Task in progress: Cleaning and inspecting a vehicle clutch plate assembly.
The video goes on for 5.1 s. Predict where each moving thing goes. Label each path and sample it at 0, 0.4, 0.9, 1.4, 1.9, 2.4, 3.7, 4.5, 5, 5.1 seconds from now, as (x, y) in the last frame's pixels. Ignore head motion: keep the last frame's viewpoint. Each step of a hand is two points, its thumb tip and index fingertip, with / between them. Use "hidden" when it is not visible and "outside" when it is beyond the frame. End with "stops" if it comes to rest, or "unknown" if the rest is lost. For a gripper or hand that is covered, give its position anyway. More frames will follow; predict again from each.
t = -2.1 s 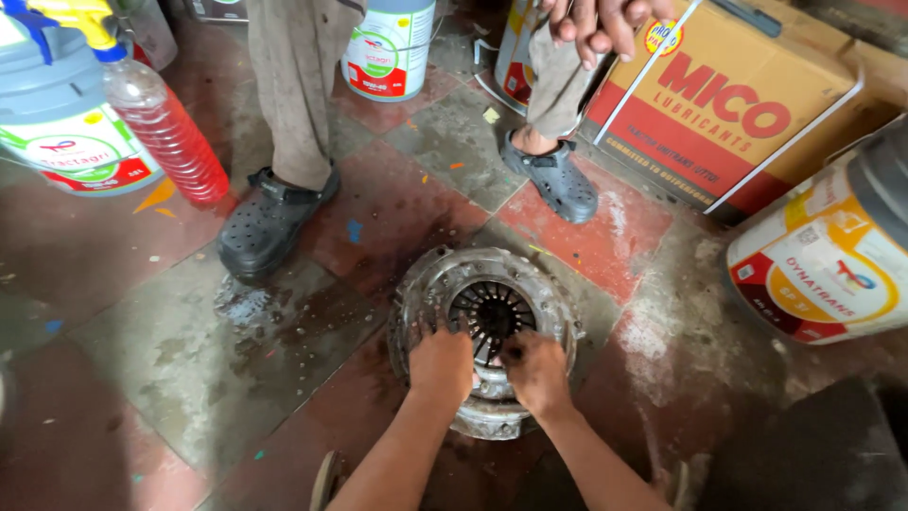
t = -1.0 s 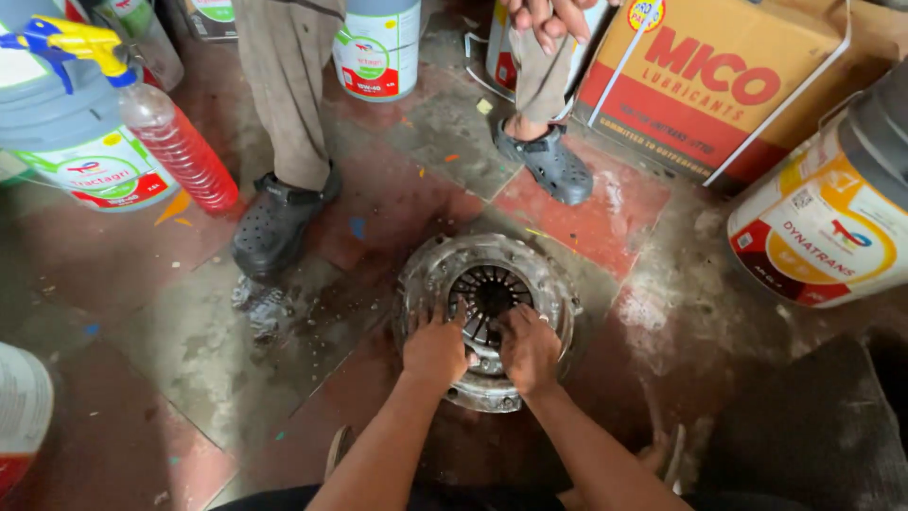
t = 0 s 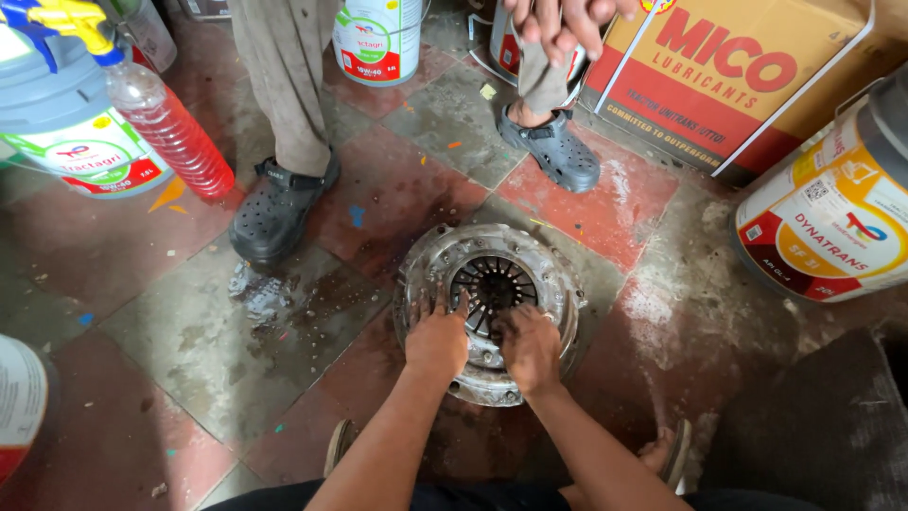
small dark scrubbing pad: (504, 324) (506, 313) (522, 305) (513, 296) (530, 302) (523, 326) (512, 326) (499, 331) (512, 330) (506, 325)
left hand: (462, 336)/(464, 288) (460, 336)/(462, 289) (458, 333)/(463, 290) (456, 331)/(463, 291) (456, 333)/(462, 288) (477, 357)/(462, 283) (470, 341)/(494, 303) (461, 323)/(479, 291) (457, 325)/(474, 294) (459, 330)/(468, 295)
right hand: (510, 330)/(498, 320) (504, 312)/(502, 306) (508, 305)/(509, 301) (501, 293)/(507, 291) (514, 301)/(514, 303) (517, 335)/(515, 322) (508, 330)/(502, 324) (507, 340)/(506, 329) (506, 330)/(504, 323) (502, 326)/(505, 325)

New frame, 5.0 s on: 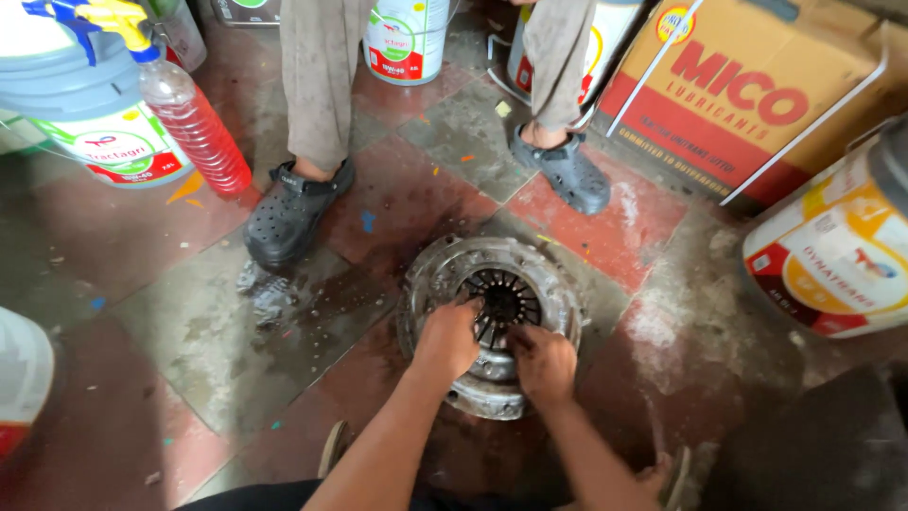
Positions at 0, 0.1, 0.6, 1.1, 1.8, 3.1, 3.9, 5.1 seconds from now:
round metal clutch pressure plate: (492, 324) (492, 321) (488, 319) (492, 316) (480, 321) (472, 302) stops
small dark scrubbing pad: (518, 339) (511, 334) (583, 300) (576, 293) (543, 302) (509, 320) stops
left hand: (463, 329)/(483, 300) (465, 334)/(476, 301) (525, 312)/(518, 296) (533, 306)/(516, 317) (466, 378)/(475, 384) (414, 296)/(385, 292) stops
right hand: (512, 339)/(510, 332) (508, 335)/(510, 334) (569, 288)/(567, 288) (559, 283)/(557, 285) (523, 304)/(522, 304) (503, 326)/(498, 321) (508, 317)/(500, 317) (506, 313)/(500, 311)

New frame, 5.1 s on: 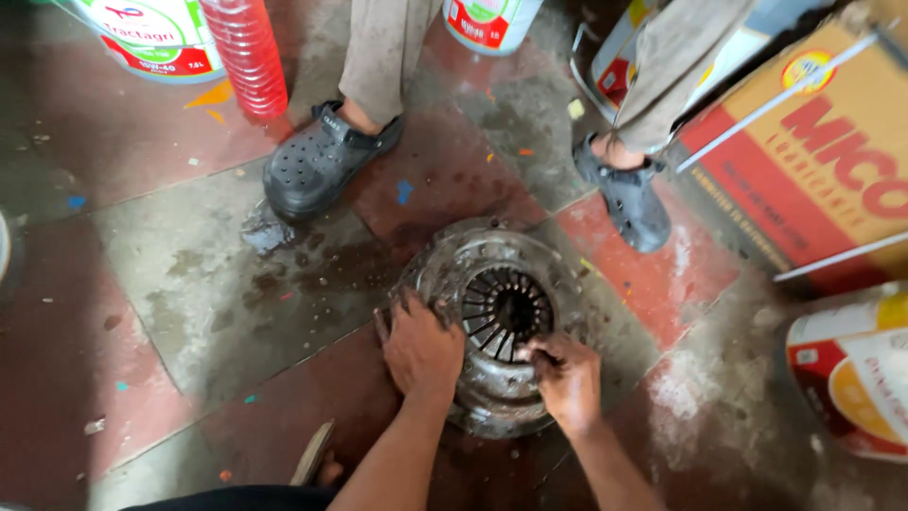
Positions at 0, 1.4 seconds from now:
small dark scrubbing pad: (541, 356) (512, 348)
right hand: (534, 350)/(529, 346) (514, 346)/(515, 345)

